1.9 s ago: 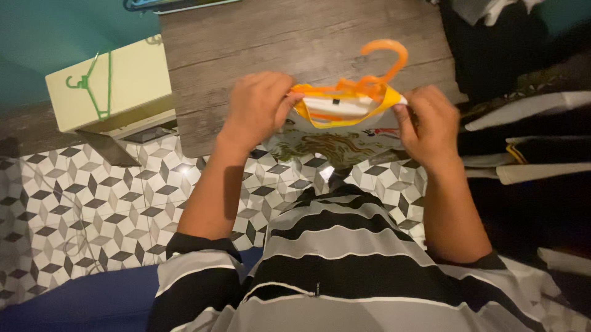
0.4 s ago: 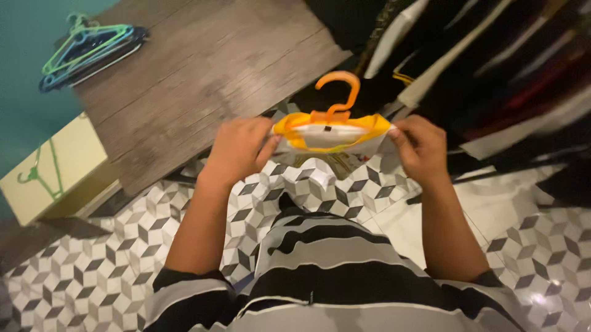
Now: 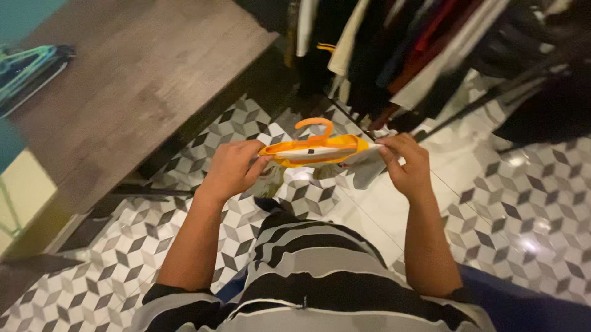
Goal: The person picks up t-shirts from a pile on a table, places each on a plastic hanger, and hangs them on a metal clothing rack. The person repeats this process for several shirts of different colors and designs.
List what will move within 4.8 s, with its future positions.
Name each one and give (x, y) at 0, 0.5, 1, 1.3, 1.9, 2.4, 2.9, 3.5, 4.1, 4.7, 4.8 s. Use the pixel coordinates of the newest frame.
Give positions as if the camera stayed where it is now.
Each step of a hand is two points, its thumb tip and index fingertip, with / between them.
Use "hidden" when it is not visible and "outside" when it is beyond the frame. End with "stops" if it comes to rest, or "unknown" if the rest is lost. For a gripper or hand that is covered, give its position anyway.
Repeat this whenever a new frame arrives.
orange plastic hanger: (317, 140) (403, 177) (443, 150) (463, 122) (487, 77) (509, 45) (548, 17) outside outside stops
printed white t-shirt with yellow collar: (321, 166) (390, 208) (431, 193) (454, 153) (486, 88) (518, 53) (561, 30) (583, 6) (556, 17) (550, 16) (548, 17)
left hand: (271, 159)/(262, 156) (353, 182)/(339, 178) (389, 161)/(375, 156) (408, 141)/(395, 138) (442, 110)/(439, 101) (469, 88)/(466, 78) (514, 67)/(508, 54) (538, 38)/(531, 28) (504, 56)/(494, 54) (500, 51)/(487, 52) (498, 54)/(481, 49)
right hand: (381, 148)/(380, 142) (440, 189)/(445, 180) (479, 167)/(486, 152) (483, 139)/(503, 118) (503, 89)/(505, 75) (519, 49)/(529, 32) (522, 50)/(534, 28) (543, 2)/outside (532, 0)/outside stops

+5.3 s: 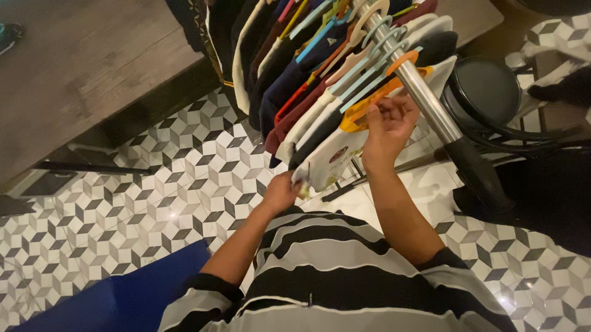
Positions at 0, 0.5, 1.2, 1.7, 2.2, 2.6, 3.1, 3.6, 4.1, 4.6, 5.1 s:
printed white t-shirt with yellow collar: (332, 155) (327, 159) (339, 154) (370, 163) (370, 163) hidden hidden hidden hidden hidden hidden
left hand: (300, 184)/(298, 176) (261, 186)/(262, 172) (269, 179)/(273, 172) (198, 193)/(201, 171) (138, 198)/(137, 191) (112, 165)/(111, 153) (99, 103)/(95, 93) (105, 104)/(90, 90) (99, 83)/(95, 79) (104, 75)/(96, 71) (112, 66)/(111, 69)
right hand: (371, 108)/(393, 98) (372, 109)/(391, 101) (290, 187)/(292, 187) (176, 193)/(174, 183) (112, 209)/(113, 207) (87, 167)/(85, 165) (127, 101)/(128, 97) (154, 93)/(153, 84) (132, 79)/(134, 70) outside outside

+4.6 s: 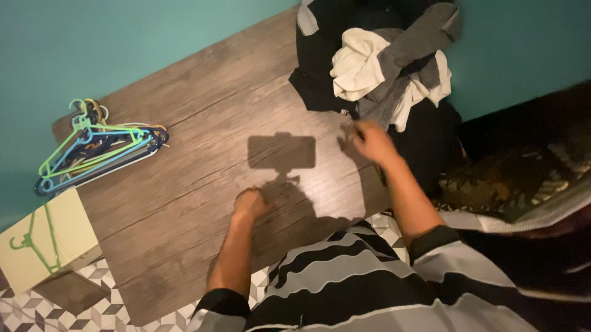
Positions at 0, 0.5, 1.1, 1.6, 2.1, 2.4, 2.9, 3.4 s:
plain white t-shirt: (357, 63) (357, 63) (373, 115) (289, 101) (278, 154) (278, 156) (263, 165) (254, 168)
gray t-shirt: (402, 63) (402, 80) (406, 119) (408, 89) (393, 66) (394, 73) (408, 54) (383, 73)
left hand: (272, 206)/(255, 193) (283, 197)/(272, 191) (363, 137)/(362, 129) (204, 125)/(189, 113) (181, 172)/(154, 168) (286, 195)/(272, 174) (247, 215)/(246, 204) (268, 225)/(266, 216)
right hand: (351, 136)/(353, 124) (377, 110)/(385, 97) (384, 151)/(390, 146) (492, 71)/(475, 65) (395, 39)/(406, 7) (359, 106)/(364, 78) (365, 78)/(380, 51) (310, 197)/(302, 181)

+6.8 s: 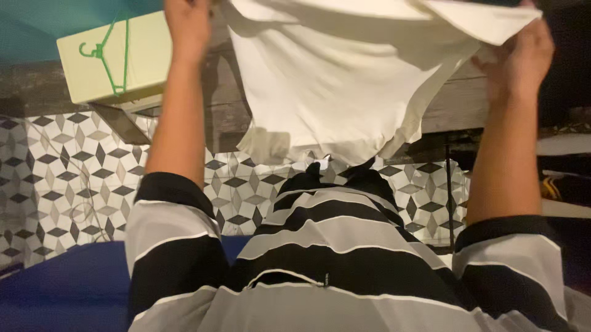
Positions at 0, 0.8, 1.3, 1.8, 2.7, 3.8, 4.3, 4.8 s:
plain white t-shirt: (337, 78) (301, 91) (298, 108) (309, 124) (357, 117) (382, 113) (365, 112) (345, 112)
left hand: outside (284, 57)/(284, 39) (242, 107)/(222, 87) (318, 117)/(314, 106) (307, 116)/(304, 107) (303, 107)/(300, 112) (271, 91)/(269, 94) (243, 65)/(236, 65)
right hand: (532, 16)/(527, 0) (332, 132)/(343, 89) (367, 92)/(367, 82) (342, 124)/(340, 110) (447, 99)/(446, 84) (499, 75)/(496, 67) (481, 102)/(476, 91) (479, 108)/(468, 102)

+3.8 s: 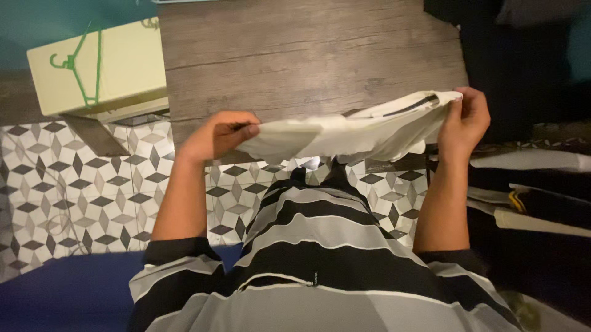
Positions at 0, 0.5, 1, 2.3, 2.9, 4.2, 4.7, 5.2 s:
plain white t-shirt: (346, 134) (328, 133) (308, 133) (337, 67) (327, 79) (342, 76) stops
left hand: (262, 131)/(261, 135) (223, 118)/(223, 119) (193, 92)/(187, 92) outside (249, 13)/outside (226, 84)/(209, 75) (209, 6)/outside outside
right hand: (459, 97)/(456, 90) (444, 122)/(440, 111) (443, 128)/(433, 122) outside outside (299, 53)/(295, 39) (280, 60)/(276, 48) (278, 43)/(276, 31)

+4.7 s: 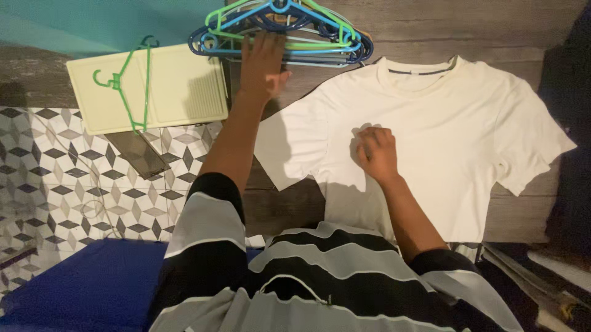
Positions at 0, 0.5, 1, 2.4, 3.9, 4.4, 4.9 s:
plain white t-shirt: (414, 148) (414, 148) (414, 148) (414, 148) (393, 150) (402, 152) (399, 160)
light blue plastic hanger: (282, 28) (282, 28) (283, 30) (431, 106) (484, 127) (460, 79) (424, 94)
light green plastic hanger: (280, 18) (280, 28) (281, 20) (276, 20) (387, 54) stops
left hand: (289, 73)/(280, 34) (287, 57)/(284, 50) (288, 56)/(287, 47) (274, 56)/(281, 44) (373, 86)/(379, 75) (389, 90)/(393, 82) (396, 79)/(391, 76)
right hand: (361, 147)/(359, 134) (361, 126)/(362, 114) (354, 56)/(370, 20) (521, 118)/(518, 113) (477, 158)/(534, 125) (458, 104)/(505, 56) (427, 117)/(467, 74)

